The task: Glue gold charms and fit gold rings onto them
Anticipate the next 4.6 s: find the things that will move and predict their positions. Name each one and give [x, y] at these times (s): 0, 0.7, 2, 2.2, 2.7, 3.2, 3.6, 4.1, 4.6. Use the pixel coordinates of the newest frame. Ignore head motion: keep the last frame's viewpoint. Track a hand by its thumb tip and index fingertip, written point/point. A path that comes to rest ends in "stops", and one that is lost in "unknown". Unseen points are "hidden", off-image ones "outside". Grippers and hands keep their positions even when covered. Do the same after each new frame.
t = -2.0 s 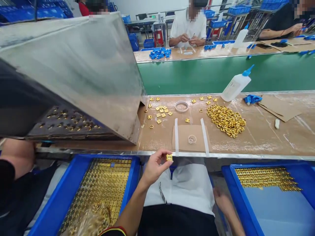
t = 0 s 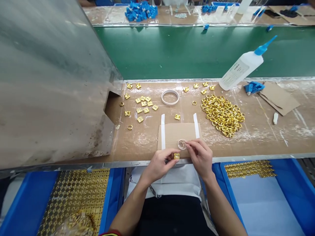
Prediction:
thin glue applicator stick: [185, 143] [185, 143] [184, 154] stops
right hand: [188, 145]/[184, 144] [188, 143]/[184, 143] [188, 154]/[185, 153] stops

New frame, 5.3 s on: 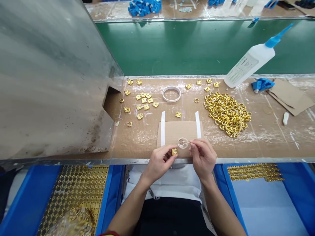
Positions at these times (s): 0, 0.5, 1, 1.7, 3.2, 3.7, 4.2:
thin glue applicator stick: [188, 142] [185, 142] [188, 142] [183, 152] stops
right hand: [192, 144]/[189, 144] [189, 143]/[185, 143] [194, 143]/[190, 142] [188, 153]/[185, 152] stops

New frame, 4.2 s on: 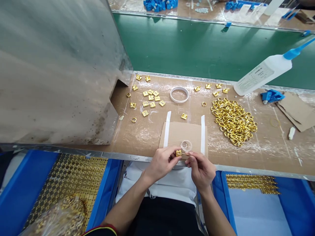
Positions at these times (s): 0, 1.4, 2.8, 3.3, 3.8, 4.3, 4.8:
thin glue applicator stick: [186, 154] [186, 155] [190, 147] [190, 147] [193, 148] [186, 155] [186, 156]
right hand: [190, 157]/[187, 154] [190, 158]/[188, 156] [195, 149]/[191, 150] [192, 149]/[189, 149] [199, 150]/[195, 149] [191, 157]/[189, 156] [190, 157]/[187, 156]

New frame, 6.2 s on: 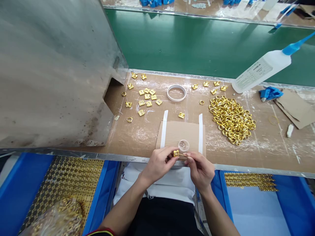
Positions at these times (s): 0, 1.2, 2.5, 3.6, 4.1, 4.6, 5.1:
thin glue applicator stick: [183, 155] [183, 154] [182, 154] [191, 148] [186, 145] stops
right hand: [188, 158]/[185, 156] [188, 158]/[186, 156] [187, 157]/[184, 156] [196, 150]/[193, 151] [191, 146]/[186, 147] stops

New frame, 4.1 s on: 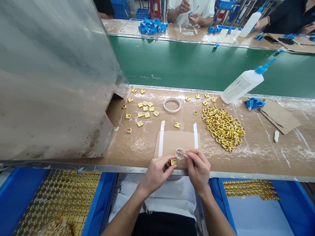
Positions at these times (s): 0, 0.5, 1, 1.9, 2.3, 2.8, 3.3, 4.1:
square gold charm: [173, 162] [174, 162] [174, 162] [174, 162] [174, 162] [174, 162] [174, 162] [163, 171]
thin glue applicator stick: [183, 153] [184, 153] [184, 154] [182, 162] [180, 163] [180, 164] [180, 164] hidden
left hand: [174, 165]/[179, 159] [174, 166]/[179, 159] [174, 165]/[179, 160] [174, 166]/[178, 160] [174, 165]/[178, 159] [175, 165]/[178, 159] [175, 165]/[178, 159] [165, 177]/[168, 167]
right hand: [187, 154]/[183, 155] [188, 153]/[184, 155] [188, 154]/[185, 155] [187, 164]/[184, 163] [184, 165]/[181, 163] [184, 165]/[180, 164] [184, 165]/[180, 164] [190, 161]/[193, 151]

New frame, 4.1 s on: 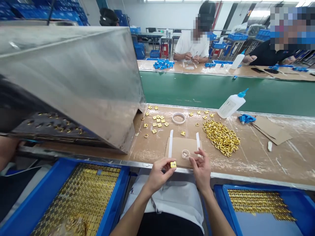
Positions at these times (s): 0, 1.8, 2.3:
square gold charm: [173, 165] [66, 199] [64, 204]
left hand: [175, 168]/[177, 162] [54, 204]/[75, 192] [50, 210]/[73, 198]
right hand: [194, 157]/[196, 151] [75, 133]/[79, 131] [81, 118]/[89, 114]

